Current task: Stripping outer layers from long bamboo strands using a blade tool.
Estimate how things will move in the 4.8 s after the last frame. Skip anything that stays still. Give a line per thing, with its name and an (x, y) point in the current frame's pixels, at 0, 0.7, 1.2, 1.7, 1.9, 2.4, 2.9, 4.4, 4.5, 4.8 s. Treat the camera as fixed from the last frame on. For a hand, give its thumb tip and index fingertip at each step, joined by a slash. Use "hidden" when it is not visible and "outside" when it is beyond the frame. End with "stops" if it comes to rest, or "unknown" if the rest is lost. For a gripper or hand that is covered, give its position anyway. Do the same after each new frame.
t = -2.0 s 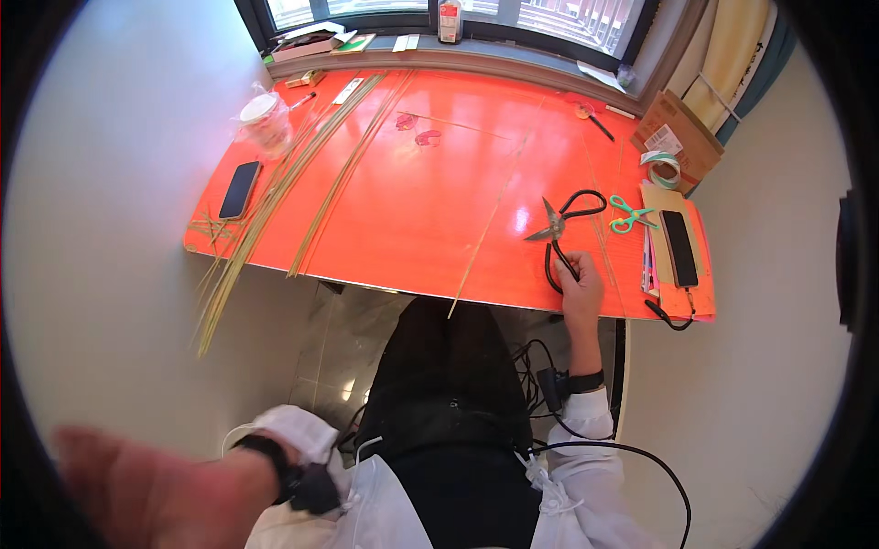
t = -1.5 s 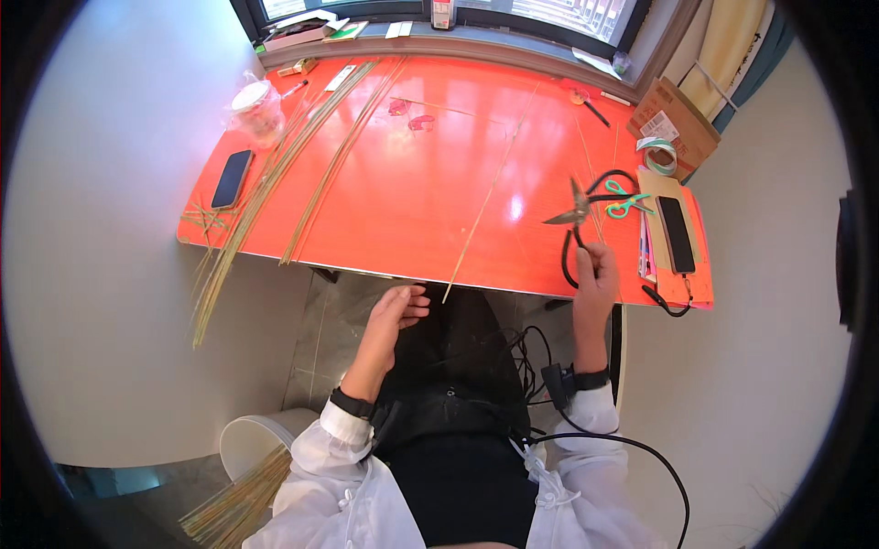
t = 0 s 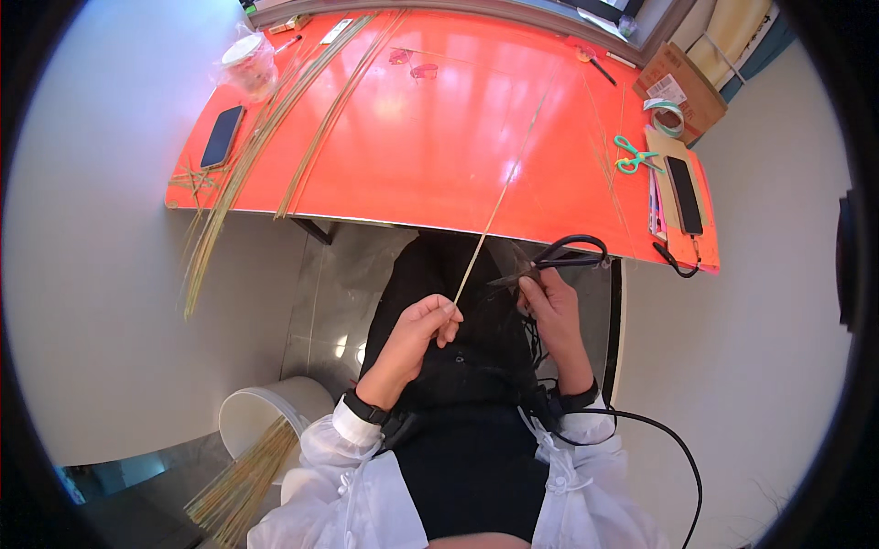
black-handled metal scissors: (536, 268) (495, 259) (504, 253) (507, 252) (495, 268) (487, 278) (484, 280) (494, 268) (490, 275) (484, 286)
right hand: (523, 279)/(526, 286) (498, 273)/(514, 270) (504, 269)/(519, 266) (502, 271)/(520, 269) (491, 284)/(509, 278) (488, 288)/(505, 283) (486, 290)/(504, 286) (490, 294)/(508, 288) stops

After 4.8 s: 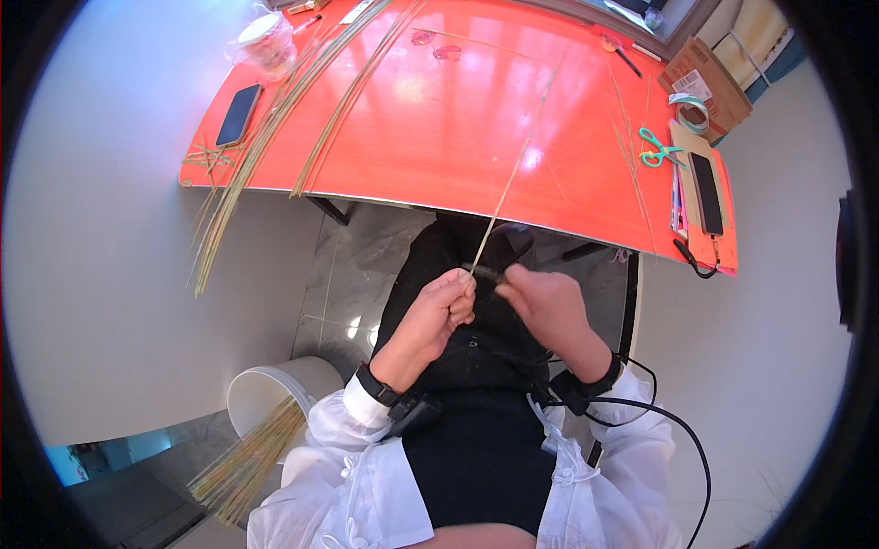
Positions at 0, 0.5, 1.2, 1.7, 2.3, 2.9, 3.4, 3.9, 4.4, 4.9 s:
black-handled metal scissors: (501, 273) (508, 261) (509, 252) (504, 259) (505, 255) (493, 271) (524, 228) (501, 254) (501, 252) (514, 237)
thin bamboo strand: (512, 176) (511, 174) (522, 179) (522, 177) (525, 175) (523, 174) (528, 173) (531, 173) (539, 176) (542, 171)
left hand: (469, 278)/(466, 295) (468, 277)/(465, 294) (470, 282)/(462, 296) (471, 279)/(460, 289) (472, 276)/(462, 285) (470, 276)/(461, 284) (466, 285)/(462, 293) (482, 269)/(489, 274) (479, 272)/(480, 267) (477, 271)/(479, 268)
right hand: (503, 286)/(522, 281) (508, 279)/(525, 272) (510, 274)/(527, 269) (507, 280)/(522, 276) (505, 281)/(521, 278) (503, 284)/(519, 279) (522, 250)/(536, 245) (513, 265)/(527, 260) (513, 266)/(527, 261) (516, 257)/(531, 253)

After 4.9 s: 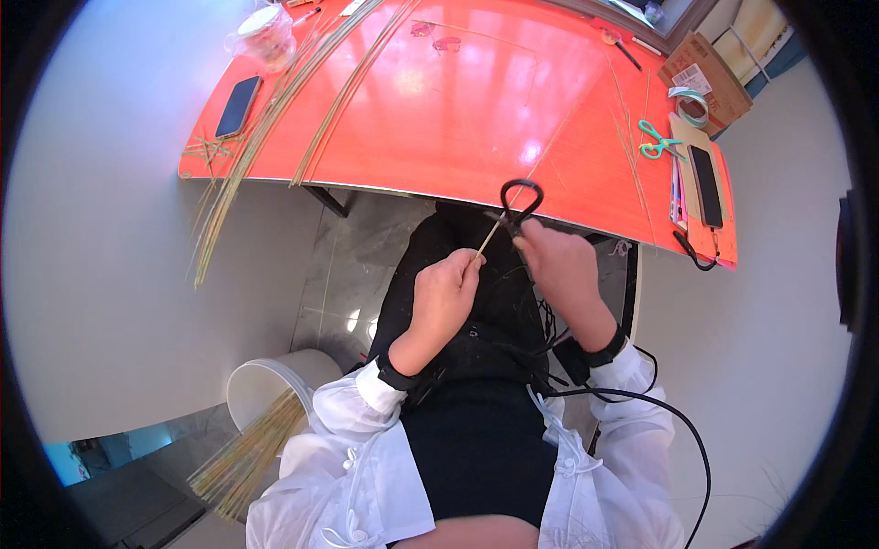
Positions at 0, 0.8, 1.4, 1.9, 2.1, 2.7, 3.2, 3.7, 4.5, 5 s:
black-handled metal scissors: (514, 226) (517, 222) (525, 214) (546, 208) (545, 204) (535, 217) (528, 234) (537, 224) (510, 241) (534, 225)
thin bamboo strand: (541, 161) (542, 163) (535, 159) (557, 167) (541, 168) (550, 172) (544, 178) (543, 179) (545, 173) (537, 186)
left hand: (476, 260)/(478, 258) (477, 260)/(478, 257) (475, 254)/(487, 266) (493, 241)/(508, 254) (495, 241)/(510, 250) (479, 253)/(491, 265) (478, 258)/(488, 271) (481, 261)/(491, 275) (481, 260)/(490, 275) (483, 270)/(496, 285)
right hand: (515, 246)/(530, 243) (513, 245)/(529, 241) (522, 236)/(536, 232) (546, 227)/(552, 211) (548, 221)/(554, 211) (538, 236)/(551, 231) (531, 249)/(544, 247) (528, 250)/(541, 247) (516, 255)/(532, 251) (533, 239)/(548, 238)

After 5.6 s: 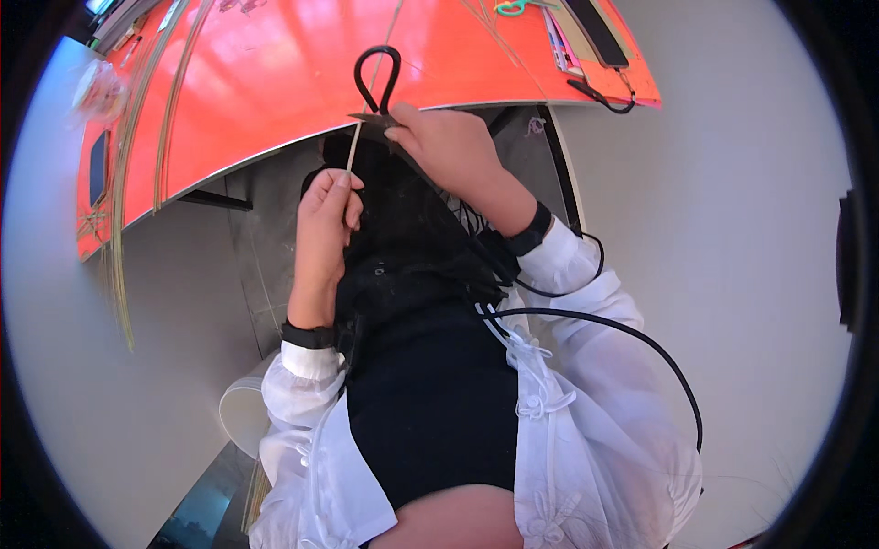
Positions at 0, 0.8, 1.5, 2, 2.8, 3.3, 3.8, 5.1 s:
black-handled metal scissors: (382, 119) (379, 160) (391, 133) (377, 164) (374, 176) (378, 157) (387, 130) (370, 168)
thin bamboo strand: (374, 82) (378, 81) (377, 76) (370, 81) (365, 87) (361, 86) (362, 85) (356, 97)
left hand: (343, 173)/(359, 184) (361, 189)/(357, 198) (359, 188)/(355, 193) (353, 183)/(366, 196) (349, 184)/(361, 196) (345, 184)/(358, 198) (347, 182)/(359, 196) (345, 194)/(352, 207)
right hand: (389, 138)/(404, 129) (391, 174)/(406, 161) (395, 160)/(409, 149) (388, 179)/(402, 167) (385, 191)/(397, 177) (391, 167)/(406, 156) (394, 153)/(409, 143) (384, 178)/(397, 165)

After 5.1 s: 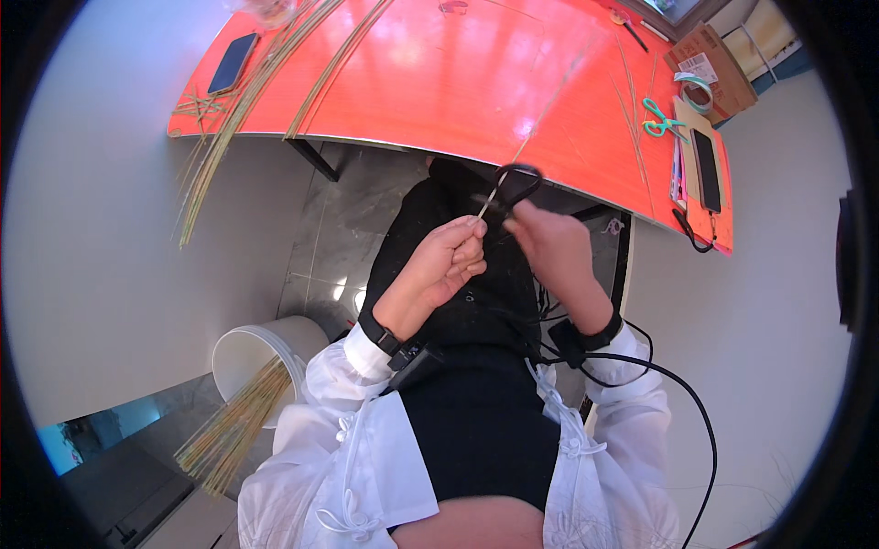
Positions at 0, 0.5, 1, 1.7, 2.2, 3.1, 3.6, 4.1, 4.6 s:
black-handled metal scissors: (503, 209) (502, 213) (503, 209) (505, 199) (497, 210) (532, 190) (525, 202) (521, 202) (532, 185)
right hand: (510, 223)/(525, 218) (507, 228)/(522, 221) (507, 225)/(523, 220) (513, 215)/(526, 207) (505, 225)/(520, 220) (532, 206)/(547, 206) (531, 219)/(544, 214) (526, 219)/(539, 212) (530, 207)/(545, 201)

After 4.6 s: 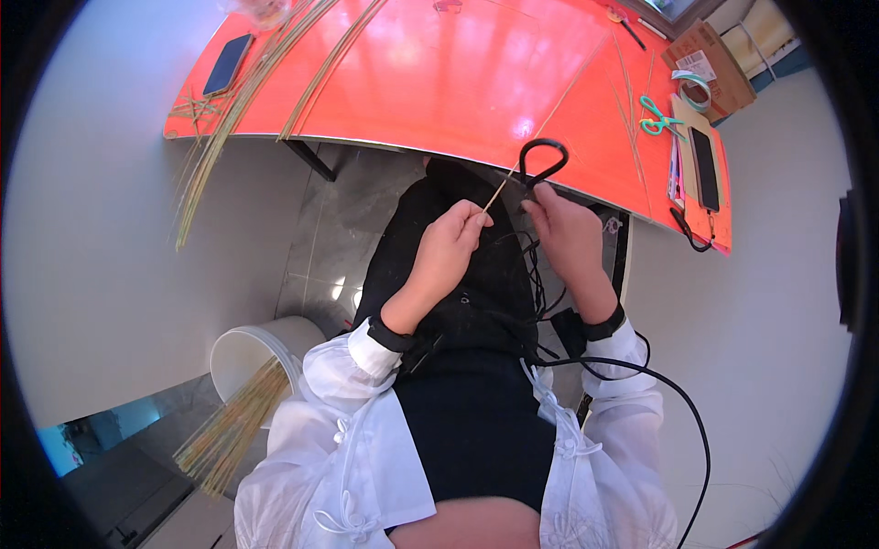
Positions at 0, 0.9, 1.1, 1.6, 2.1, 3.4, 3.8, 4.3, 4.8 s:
black-handled metal scissors: (527, 185) (525, 186) (512, 195) (506, 202) (512, 196) (523, 182) (501, 204) (522, 182) (509, 191)
right hand: (525, 207)/(540, 201) (520, 209)/(536, 205) (516, 212)/(531, 207) (514, 212)/(529, 205) (518, 211)/(533, 206) (518, 209)/(534, 205) (510, 220)/(525, 216) (517, 210)/(532, 204) (511, 211)/(526, 207)

